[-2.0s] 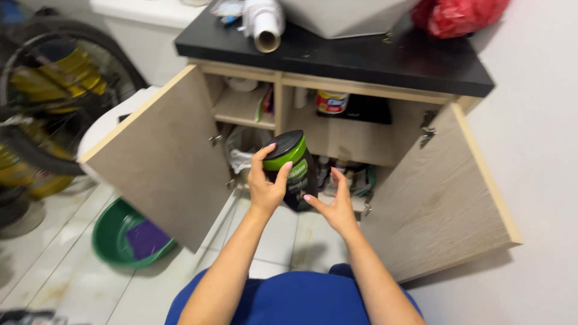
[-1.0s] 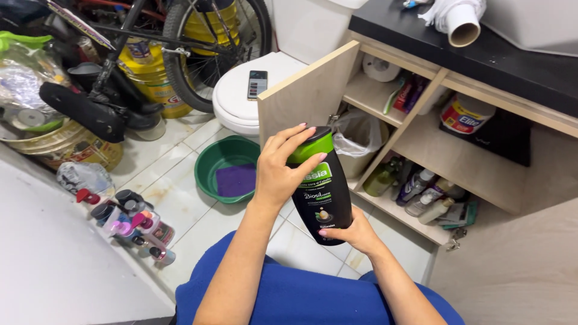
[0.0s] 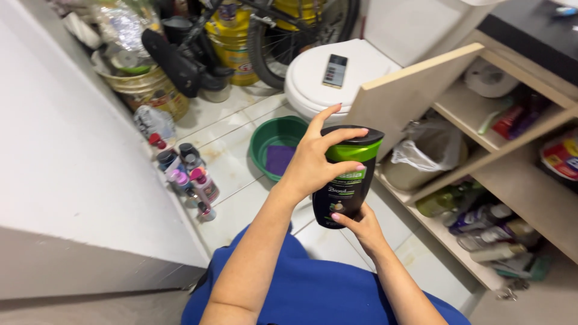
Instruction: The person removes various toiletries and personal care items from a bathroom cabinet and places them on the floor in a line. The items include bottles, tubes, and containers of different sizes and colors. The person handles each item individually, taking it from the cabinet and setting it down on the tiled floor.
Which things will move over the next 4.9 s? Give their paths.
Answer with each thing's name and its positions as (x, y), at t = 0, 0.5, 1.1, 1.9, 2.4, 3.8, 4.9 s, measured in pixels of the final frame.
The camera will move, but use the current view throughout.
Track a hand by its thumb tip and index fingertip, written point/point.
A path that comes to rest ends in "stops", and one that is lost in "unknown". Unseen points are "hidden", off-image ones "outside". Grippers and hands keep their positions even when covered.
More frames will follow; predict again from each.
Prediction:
black and green shampoo bottle: (344, 181) (293, 179) (237, 137) (192, 114) (176, 135) (185, 128) (185, 128)
left hand: (360, 170)/(364, 131) (305, 175)/(297, 140) (247, 140)/(235, 115) (198, 118)/(184, 102) (180, 134)/(164, 122) (314, 146)/(315, 139) (523, 200)/(522, 195)
right hand: (334, 216)/(338, 201) (303, 205)/(308, 186) (279, 223)/(275, 204) (291, 243)/(286, 232) (290, 244)/(286, 236) (325, 224)/(324, 215) (473, 216)/(477, 213)

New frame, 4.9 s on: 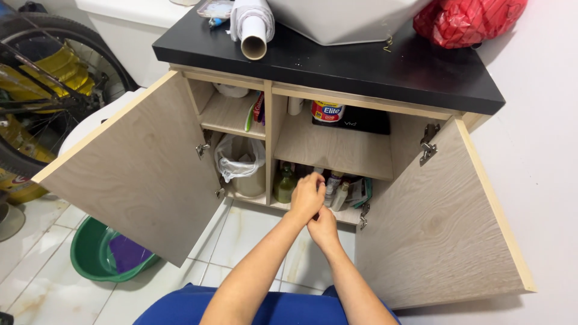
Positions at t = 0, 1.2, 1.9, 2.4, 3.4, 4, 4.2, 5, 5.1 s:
white and purple shampoo bottle: (295, 105) hidden hidden (327, 123) (217, 282) (163, 298) (142, 302) (140, 305) (137, 307)
left hand: (323, 184)/(321, 180) (315, 71)/(306, 62) (320, 77)/(319, 67) (321, 135)/(333, 115) (173, 257)/(174, 236) (102, 294)/(103, 266) (84, 307)/(82, 278) (97, 292)/(94, 268) (93, 293)/(93, 268)
right hand: (306, 213)/(308, 209) (301, 220)/(299, 210) (298, 217)/(295, 210) (296, 214)/(292, 205) (256, 304)/(254, 261) (219, 311)/(219, 273) (205, 315)/(205, 280) (201, 322)/(204, 287) (199, 322)/(200, 289)

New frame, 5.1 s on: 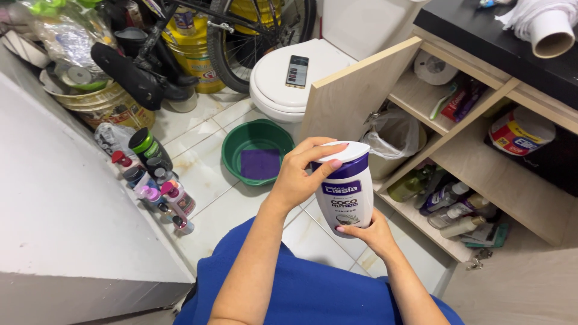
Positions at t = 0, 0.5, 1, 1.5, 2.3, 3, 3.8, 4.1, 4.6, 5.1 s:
white and purple shampoo bottle: (344, 190) (314, 188) (251, 173) (206, 165) (178, 142) (169, 140) stops
left hand: (339, 163)/(344, 147) (307, 196)/(308, 144) (251, 183)/(243, 139) (208, 167)/(190, 141) (176, 144)/(165, 124) (178, 143)/(157, 127) (215, 132)/(196, 124) (274, 151)/(266, 139) (419, 212)/(423, 206) (447, 272)/(449, 265)
right hand: (340, 230)/(344, 208) (314, 225)/(315, 206) (275, 205)/(281, 182) (254, 215)/(250, 209) (250, 227)/(248, 222) (257, 224)/(254, 221) (249, 214)/(248, 212) (268, 224)/(267, 220) (392, 240)/(396, 227) (431, 247)/(427, 237)

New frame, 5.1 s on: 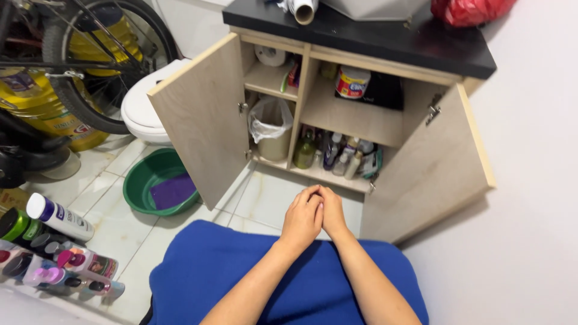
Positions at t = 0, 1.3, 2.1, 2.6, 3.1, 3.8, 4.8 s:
toilet paper roll in red Elite wrapper: (352, 83) (352, 83) (352, 83) (351, 92) (358, 92) (317, 111) (123, 199)
left hand: (321, 206)/(321, 201) (338, 169)/(335, 167) (340, 88)/(337, 83) (343, 83)/(344, 82) (348, 106)/(340, 86) (307, 142)/(293, 113) (132, 218)/(102, 210)
right hand: (315, 196)/(311, 191) (333, 164)/(333, 147) (354, 92)/(365, 85) (367, 82)/(365, 84) (370, 90)/(375, 87) (337, 113)/(336, 104) (159, 202)/(165, 181)

